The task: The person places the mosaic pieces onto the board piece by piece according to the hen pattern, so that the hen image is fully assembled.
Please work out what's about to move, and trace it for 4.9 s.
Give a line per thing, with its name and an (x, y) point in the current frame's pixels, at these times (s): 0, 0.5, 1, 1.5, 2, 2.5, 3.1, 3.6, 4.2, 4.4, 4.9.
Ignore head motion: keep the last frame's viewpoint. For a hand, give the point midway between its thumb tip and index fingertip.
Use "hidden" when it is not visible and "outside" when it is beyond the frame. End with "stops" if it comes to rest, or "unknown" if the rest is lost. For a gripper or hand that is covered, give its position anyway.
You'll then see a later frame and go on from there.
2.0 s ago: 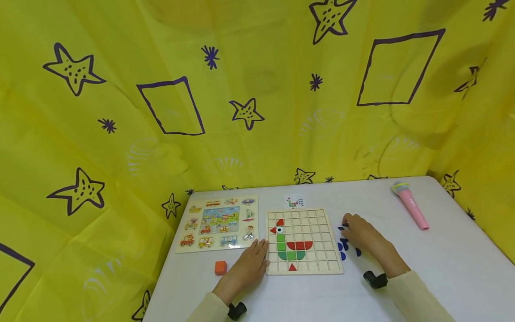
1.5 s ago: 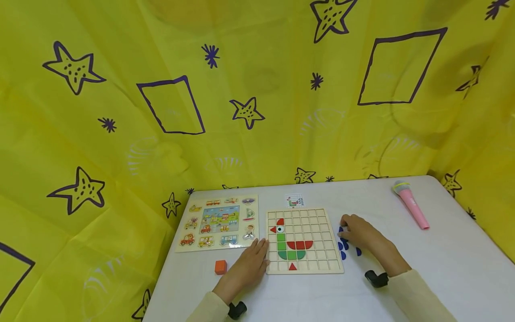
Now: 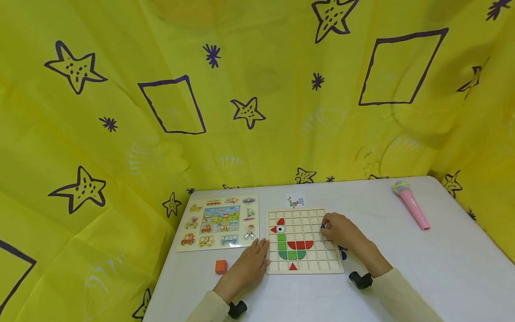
blue semicircle mosaic piece: (323, 226) (310, 232) (307, 235) stops
right hand: (326, 230) (312, 237) (310, 238) (311, 237) (311, 235) (336, 224) (353, 225) (348, 223) stops

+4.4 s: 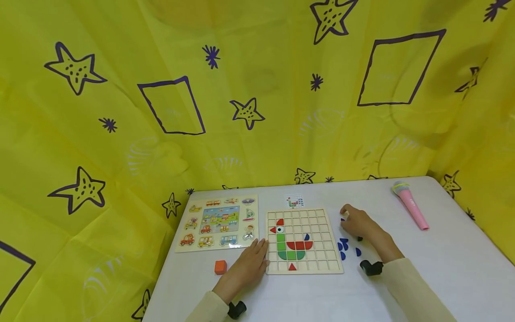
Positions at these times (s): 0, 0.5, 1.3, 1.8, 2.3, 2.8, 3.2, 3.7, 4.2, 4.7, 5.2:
blue semicircle mosaic piece: (343, 220) (344, 220) (320, 224) (315, 227) stops
blue semicircle mosaic piece: (360, 239) (360, 239) (360, 239) (360, 239) (360, 239) (360, 239) (360, 239) (361, 236) (360, 235) (346, 227) (323, 231)
right hand: (347, 220) (346, 223) (322, 227) (318, 230) (319, 227) (345, 221) (365, 236) (365, 238) (363, 238) (349, 232) (325, 236)

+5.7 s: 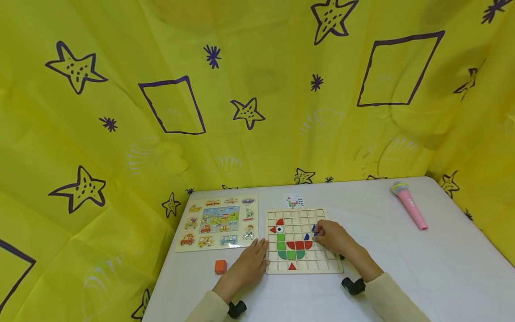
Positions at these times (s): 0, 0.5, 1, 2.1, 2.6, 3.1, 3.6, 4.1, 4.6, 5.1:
blue semicircle mosaic piece: hidden hidden hidden (345, 235) (348, 234) (348, 232) (342, 234) (322, 242) (318, 244) (318, 246)
right hand: (318, 238) (320, 236) (333, 229) (352, 236) (353, 235) (351, 235) (344, 238) (324, 246) (320, 247) (323, 245)

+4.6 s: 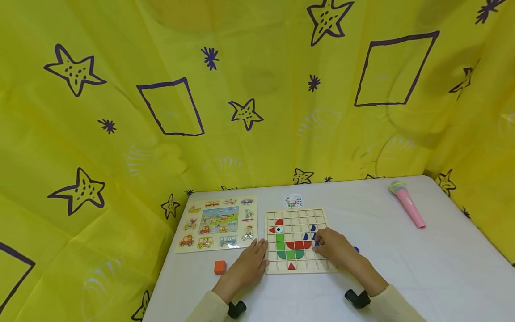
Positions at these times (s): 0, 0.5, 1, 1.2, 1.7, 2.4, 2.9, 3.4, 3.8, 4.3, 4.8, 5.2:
blue semicircle mosaic piece: (356, 250) (356, 250) (356, 250) (356, 251) (355, 248) (363, 238) (351, 232) (328, 224) (323, 225) stops
right hand: (319, 247) (322, 244) (352, 242) (362, 248) (359, 250) (369, 241) (357, 236) (334, 230) (328, 231) (331, 231) (344, 240) (350, 243)

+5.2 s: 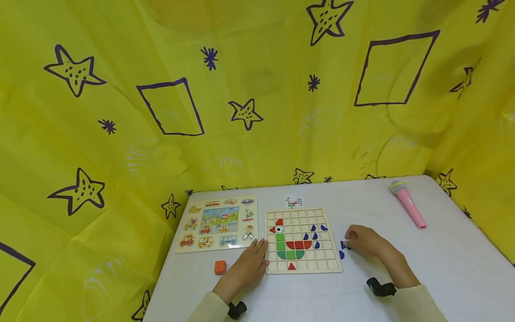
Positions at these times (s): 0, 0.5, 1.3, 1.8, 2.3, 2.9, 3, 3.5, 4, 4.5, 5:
blue semicircle mosaic piece: (348, 246) (348, 238) (354, 234) (335, 230) (324, 233) stops
right hand: (350, 243) (351, 241) (361, 238) (341, 236) (329, 239) (329, 238) (329, 239) (347, 233) (349, 242) (352, 242) (353, 240)

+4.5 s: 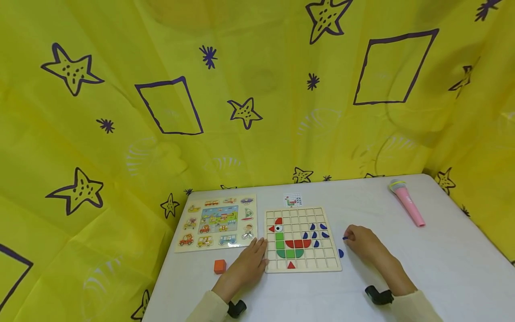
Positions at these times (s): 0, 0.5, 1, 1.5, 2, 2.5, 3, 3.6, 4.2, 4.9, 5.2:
blue semicircle mosaic piece: (345, 238) (345, 235) (336, 233) (325, 240) stops
blue semicircle mosaic piece: (341, 253) (341, 253) (341, 253) (341, 253) (341, 253) (341, 253) (341, 253) (344, 252) (347, 250) (345, 245) (332, 246)
right hand: (351, 241) (352, 239) (342, 240) (329, 246) (332, 247) (333, 247) (346, 248) (350, 254) (350, 254) (349, 251) (337, 251)

